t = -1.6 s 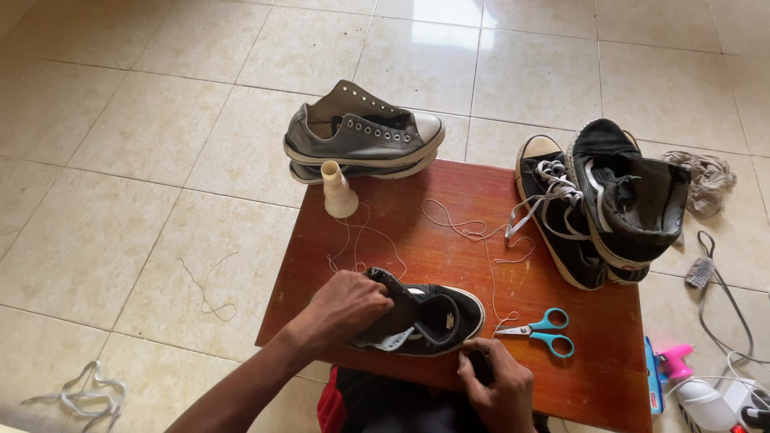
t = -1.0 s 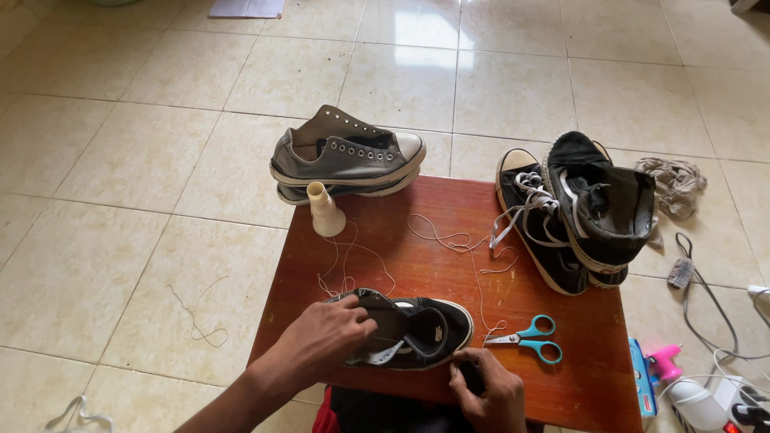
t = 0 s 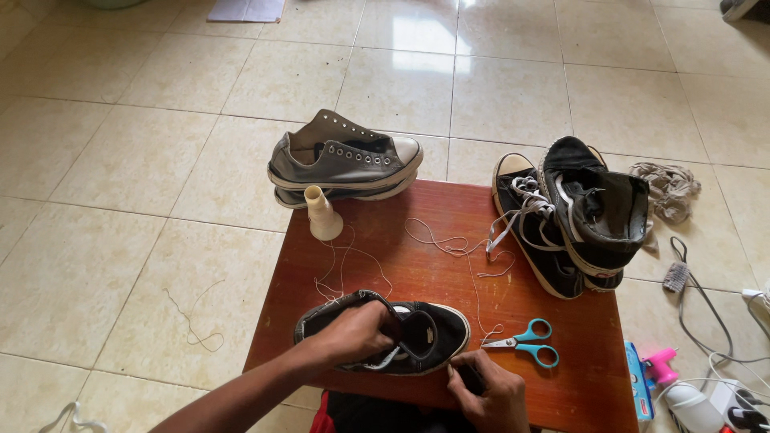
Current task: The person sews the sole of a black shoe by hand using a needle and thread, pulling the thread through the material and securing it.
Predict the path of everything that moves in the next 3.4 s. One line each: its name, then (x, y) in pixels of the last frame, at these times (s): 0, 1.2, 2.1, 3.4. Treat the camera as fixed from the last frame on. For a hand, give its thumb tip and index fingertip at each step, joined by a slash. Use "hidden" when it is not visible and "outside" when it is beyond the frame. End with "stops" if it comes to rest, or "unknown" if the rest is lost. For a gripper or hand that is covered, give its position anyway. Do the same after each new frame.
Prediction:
left hand: (386, 344)/(399, 346) (409, 353)/(414, 355) (386, 339)/(408, 335) (382, 336)/(386, 337)

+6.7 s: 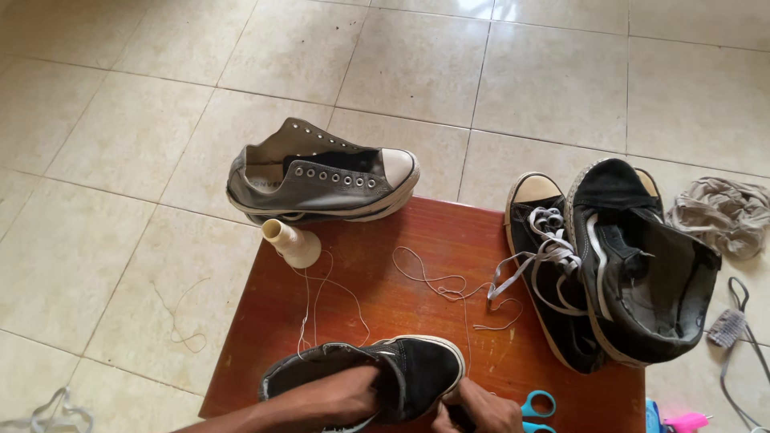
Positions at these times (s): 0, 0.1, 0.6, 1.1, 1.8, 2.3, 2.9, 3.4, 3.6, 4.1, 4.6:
black canvas sneaker without laces: hidden (378, 382) (370, 378) (367, 377) (368, 375) (367, 375) (383, 361) (371, 377) (363, 378) (369, 379) (370, 392)
black-handled stitching awl: (458, 415) (459, 416) (460, 410) (458, 413) (504, 423) outside (519, 392) (503, 420) (510, 427) outside outside
white sewing thread: (462, 295) (462, 295) (462, 295) (462, 295) (460, 323) (458, 330) (472, 288) (465, 315) (458, 316) (458, 308) (468, 312)
right hand: (446, 403)/(452, 412) (450, 408)/(454, 413) (448, 398)/(453, 406) (442, 398)/(460, 407) (463, 410)/(504, 420) (457, 420)/(468, 403) (486, 388)/(488, 399) (478, 409)/(475, 419) (488, 414)/(484, 418) (503, 415)/(486, 426) (524, 432)/outside

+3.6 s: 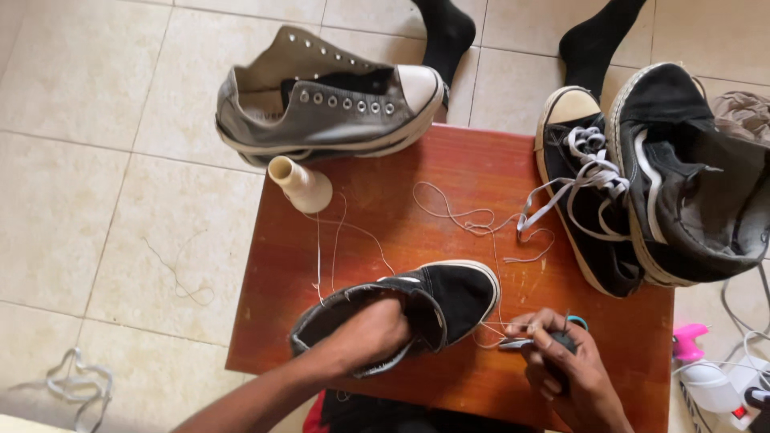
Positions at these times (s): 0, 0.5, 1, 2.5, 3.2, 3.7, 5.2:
black canvas sneaker without laces: (403, 315) (413, 319) (414, 332) (416, 318) (414, 334) (427, 369) (427, 369)
black-handled stitching awl: (559, 345) (565, 353) (578, 377) (521, 368) (629, 374) (649, 355) outside
white sewing thread: (493, 247) (488, 240) (497, 243) (499, 254) (494, 265) (552, 314) (583, 260)
left hand: (399, 329)/(391, 338) (409, 329)/(405, 324) (417, 331)/(407, 342) (366, 289)/(352, 302) (372, 311)/(354, 324) (552, 388)/(553, 316) (496, 212)/(470, 229)
right hand: (537, 335)/(530, 340) (543, 336)/(525, 348) (563, 349)/(557, 357) (486, 362)/(493, 343) (586, 357)/(589, 378) (598, 335)/(586, 331) (731, 337)/(714, 334)

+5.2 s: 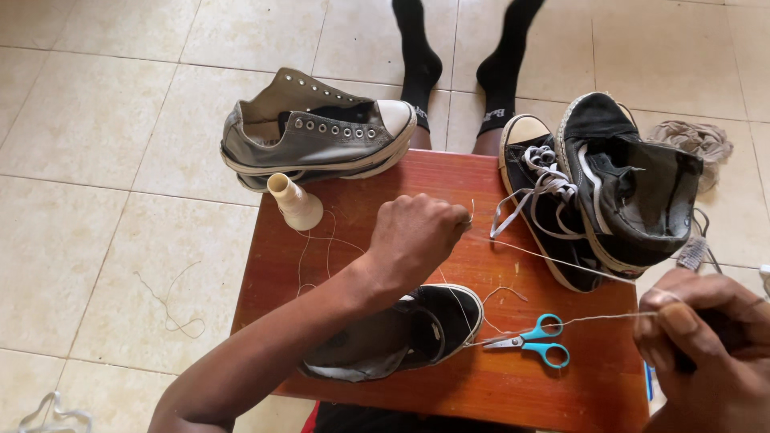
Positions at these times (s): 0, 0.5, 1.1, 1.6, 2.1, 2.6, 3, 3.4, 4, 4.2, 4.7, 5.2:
black canvas sneaker without laces: (391, 333) (391, 333) (391, 333) (391, 333) (402, 327) (400, 329) (404, 328) (410, 325) (403, 325) stops
black-handled stitching awl: (716, 331) (649, 316) (719, 351) (562, 338) (507, 344) (537, 347) (541, 345) (541, 348) (540, 349) (537, 350) (529, 355) (556, 350)
white sewing thread: (547, 259) (544, 270) (572, 262) (510, 294) (510, 283) (526, 285) (521, 289) (528, 289) (522, 286) stops
left hand: (468, 216)/(446, 233) (519, 259)/(498, 224) (522, 253)/(513, 257) (444, 258)/(439, 247) (396, 334)/(389, 343) (392, 326)/(387, 338) (381, 335)/(380, 336) (364, 333)/(369, 334) (383, 340)/(365, 337) (386, 340)/(369, 333) (390, 356)/(379, 316) (377, 342)/(366, 338)
right hand: (665, 304)/(653, 304) (605, 286)/(610, 292) (724, 305)/(703, 303) (523, 313)/(532, 301) (473, 334)/(483, 341) (511, 325)/(501, 336) (518, 326)/(515, 337) (517, 330)/(514, 341) (516, 330)/(513, 344) (514, 331)/(511, 345) (504, 338)/(505, 345) (528, 325)/(529, 328)

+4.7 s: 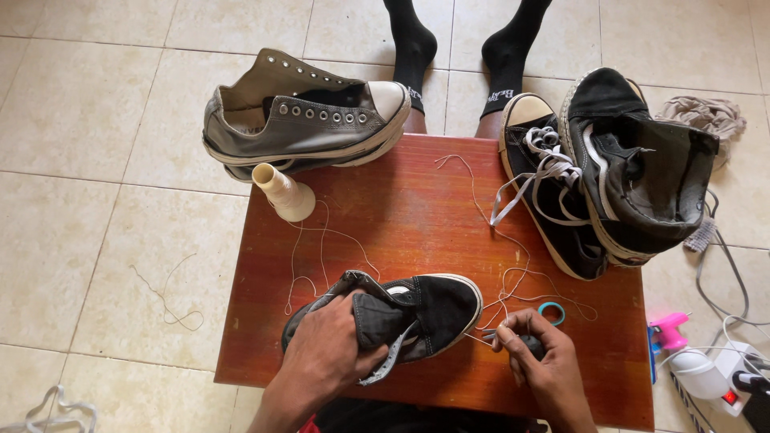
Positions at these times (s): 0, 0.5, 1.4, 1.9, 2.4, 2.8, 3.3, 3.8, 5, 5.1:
black canvas sneaker without laces: (391, 322) (394, 323) (374, 332) (387, 321) (384, 324) (378, 323) (374, 310) (372, 310) (371, 320) (369, 321)
black-handled stitching awl: (529, 346) (557, 342) (487, 306) (501, 307) (488, 318) (500, 337) (502, 357) (495, 355) (469, 332) (470, 332)
left hand: (386, 349)/(375, 309) (373, 336)/(361, 332) (287, 285)/(268, 301) (407, 332)/(389, 340) (422, 321)/(428, 317) (419, 316)/(420, 313) (413, 288)/(404, 309) (414, 288)/(391, 313) (419, 309)/(414, 321) (418, 311)/(416, 318)
right hand: (504, 329)/(504, 337) (528, 316)/(529, 319) (450, 296)/(471, 299) (460, 296)/(478, 297) (454, 302)/(472, 308) (504, 342)/(479, 308) (478, 349)/(474, 327) (470, 345)/(465, 327) (451, 335)/(461, 320) (450, 336)/(456, 313)

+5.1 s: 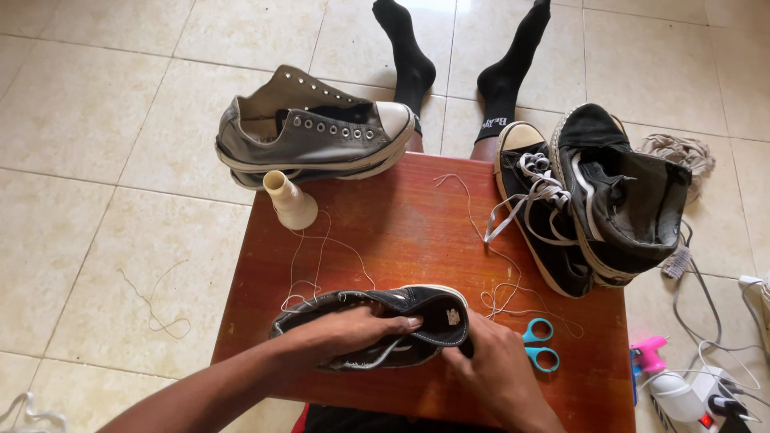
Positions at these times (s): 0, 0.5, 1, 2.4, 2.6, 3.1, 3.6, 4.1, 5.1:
black canvas sneaker without laces: (375, 328) (379, 337) (384, 337) (389, 343) (385, 340) (378, 336) (375, 334) (375, 336) (379, 331)
black-handled stitching awl: (466, 346) (472, 391) (469, 392) (470, 390) (471, 388) (467, 386) (467, 375) (468, 376) (474, 370)
left hand: (420, 321)/(416, 329) (377, 321)/(359, 337) (375, 338)/(368, 336) (369, 385)/(365, 384) (380, 345)/(381, 344) (384, 352)/(386, 349) (380, 348)/(382, 357) (387, 351)/(385, 359) (392, 348)/(385, 349)
right hand: (446, 349)/(452, 327) (453, 373)/(456, 373) (449, 374)/(451, 372) (449, 370)/(452, 371) (451, 368)/(452, 371) (450, 366)/(453, 372) (447, 365)/(457, 371) (448, 364)/(458, 371) (454, 361)/(466, 361)

